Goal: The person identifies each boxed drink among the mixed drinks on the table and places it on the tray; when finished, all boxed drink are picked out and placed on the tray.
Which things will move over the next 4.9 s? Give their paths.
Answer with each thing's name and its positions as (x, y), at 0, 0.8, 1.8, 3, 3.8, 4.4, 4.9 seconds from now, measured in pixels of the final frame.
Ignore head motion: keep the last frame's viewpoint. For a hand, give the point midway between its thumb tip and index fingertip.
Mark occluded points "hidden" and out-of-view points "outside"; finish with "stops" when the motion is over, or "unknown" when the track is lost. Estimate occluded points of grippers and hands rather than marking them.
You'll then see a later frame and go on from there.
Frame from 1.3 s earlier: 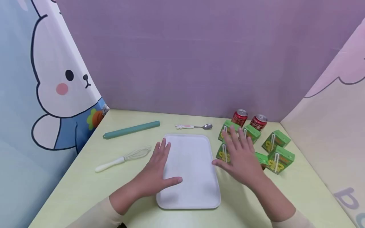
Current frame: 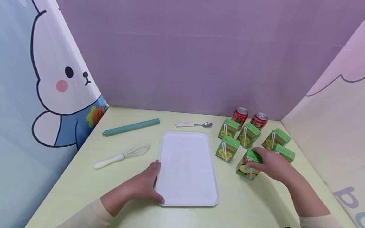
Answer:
green juice box: (249, 165) (211, 145) (173, 132) stops
green juice box: (228, 149) (228, 149) (228, 149) (228, 149) (227, 150) (219, 137) (201, 135)
right hand: (247, 157) (209, 142) (169, 127) (198, 117) (222, 141) (213, 131) (194, 129)

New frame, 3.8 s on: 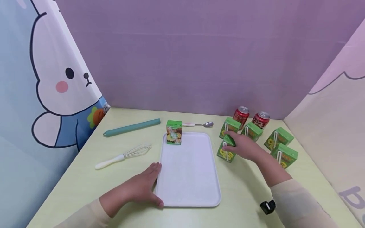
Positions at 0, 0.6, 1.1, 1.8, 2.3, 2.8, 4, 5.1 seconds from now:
green juice box: (227, 149) (218, 137) (201, 134) stops
green juice box: (230, 127) (230, 127) (230, 127) (230, 127) (230, 127) (227, 130) (202, 126) (172, 152)
right hand: (223, 141) (214, 131) (195, 129) (194, 129) (217, 112) (224, 123) (199, 118) (164, 146)

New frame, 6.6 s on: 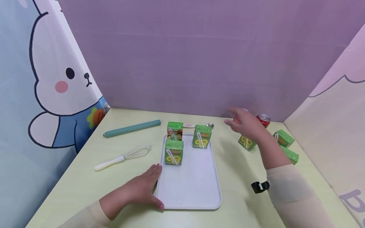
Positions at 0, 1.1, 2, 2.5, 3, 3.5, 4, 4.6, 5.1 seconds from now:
green juice box: (247, 142) (248, 138) (228, 140) (205, 151) stops
green juice box: (290, 156) (290, 156) (290, 156) (290, 156) (290, 156) (290, 156) (290, 156) (290, 156) (283, 163)
right hand: (226, 116) (245, 129) (222, 135) (199, 148) (195, 151) (195, 152) (205, 143) (256, 136) (277, 146)

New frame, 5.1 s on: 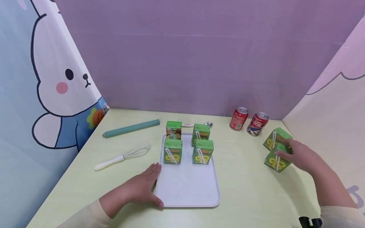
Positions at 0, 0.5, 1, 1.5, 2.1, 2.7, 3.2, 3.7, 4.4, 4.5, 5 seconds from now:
green juice box: (278, 158) (277, 158) (263, 154) (234, 161) (196, 176) (172, 178) stops
right hand: (275, 144) (276, 148) (261, 147) (231, 157) (190, 172) (165, 175) (163, 174) (164, 174) (228, 124) (240, 119) (272, 119)

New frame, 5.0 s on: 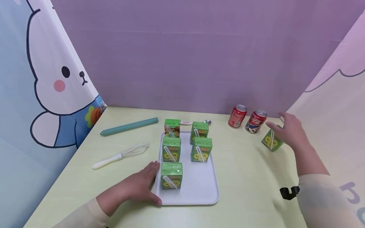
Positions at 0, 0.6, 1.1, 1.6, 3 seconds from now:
green juice box: (272, 140) (273, 138) (273, 139) (267, 136) (208, 169)
right hand: (271, 116) (276, 129) (275, 130) (269, 128) (203, 164)

